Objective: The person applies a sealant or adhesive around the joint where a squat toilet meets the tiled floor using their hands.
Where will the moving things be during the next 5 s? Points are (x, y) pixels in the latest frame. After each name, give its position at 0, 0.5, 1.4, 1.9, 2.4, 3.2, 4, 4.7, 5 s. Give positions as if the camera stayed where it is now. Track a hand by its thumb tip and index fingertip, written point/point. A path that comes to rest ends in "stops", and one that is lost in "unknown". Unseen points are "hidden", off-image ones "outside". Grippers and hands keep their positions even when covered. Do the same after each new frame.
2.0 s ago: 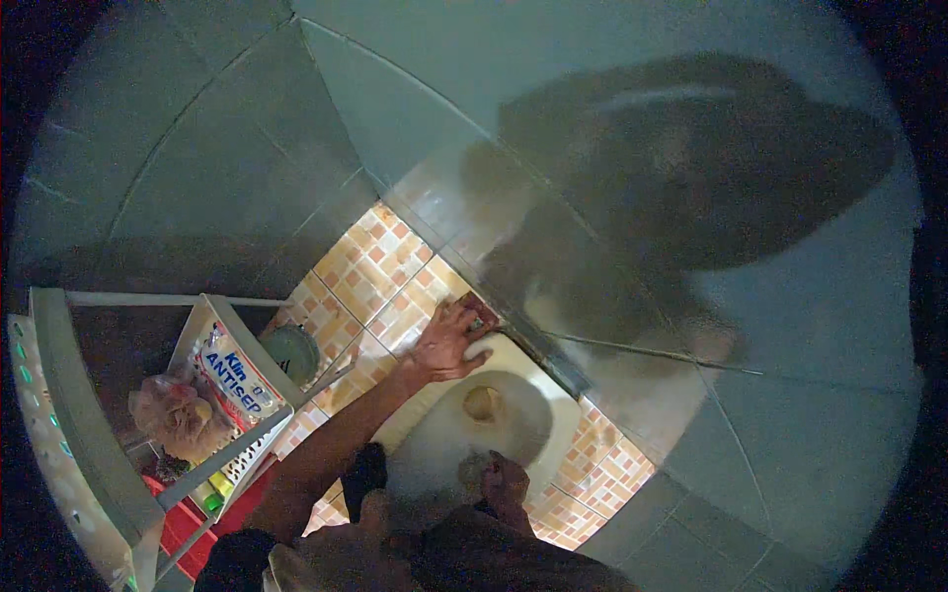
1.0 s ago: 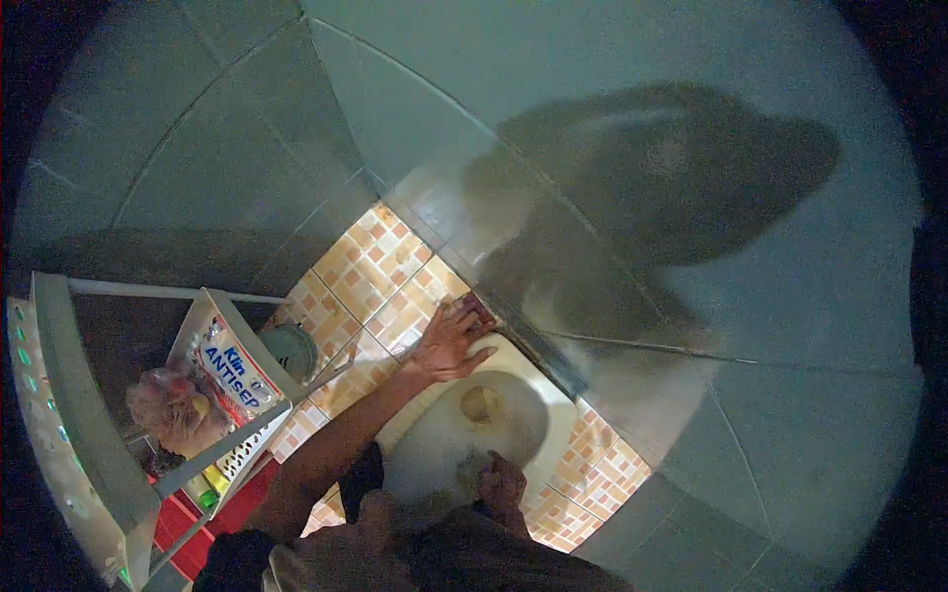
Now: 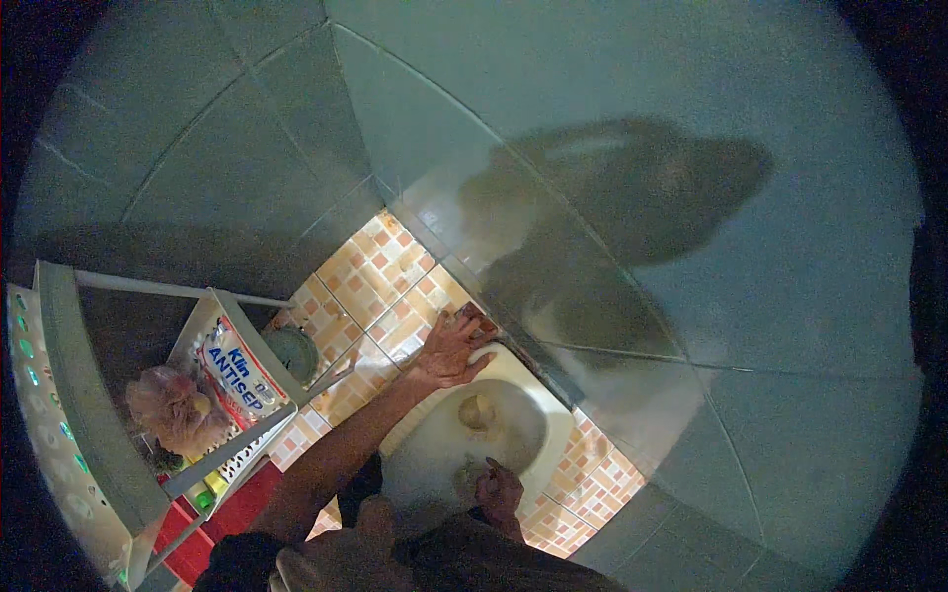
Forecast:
left hand: (493, 358)/(495, 334) (487, 346)/(483, 323) (500, 361)/(494, 325) (495, 343)/(482, 320) (492, 358)/(494, 330) (496, 360)/(495, 327) (502, 360)/(494, 325) (498, 357)/(496, 325) (487, 347)/(483, 321)

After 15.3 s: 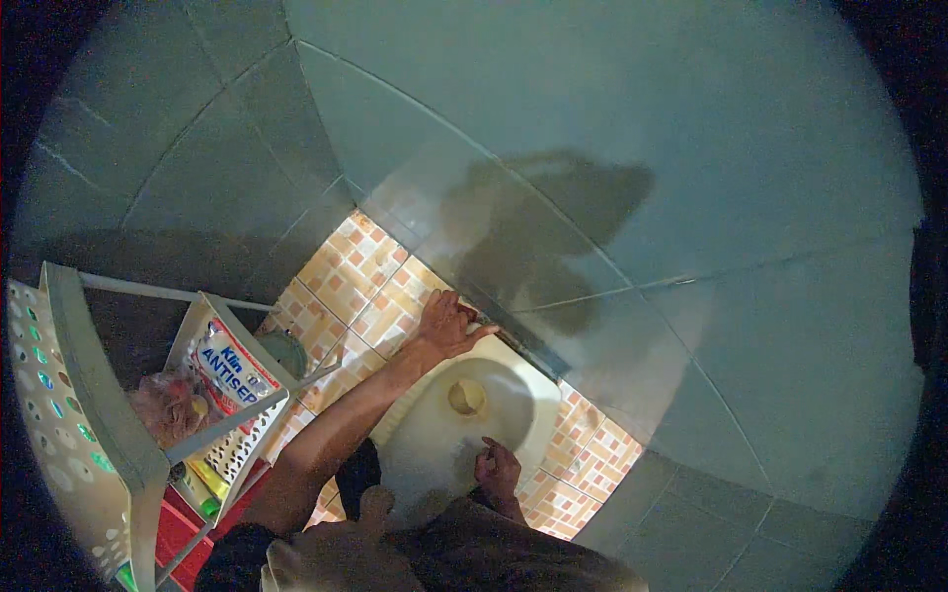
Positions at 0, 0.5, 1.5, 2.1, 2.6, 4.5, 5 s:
left hand: (496, 336)/(473, 319) (494, 332)/(471, 322) (455, 317)/(452, 299) (449, 317)/(454, 301) (458, 328)/(463, 314) (453, 313)/(454, 311) (463, 312)/(459, 312)

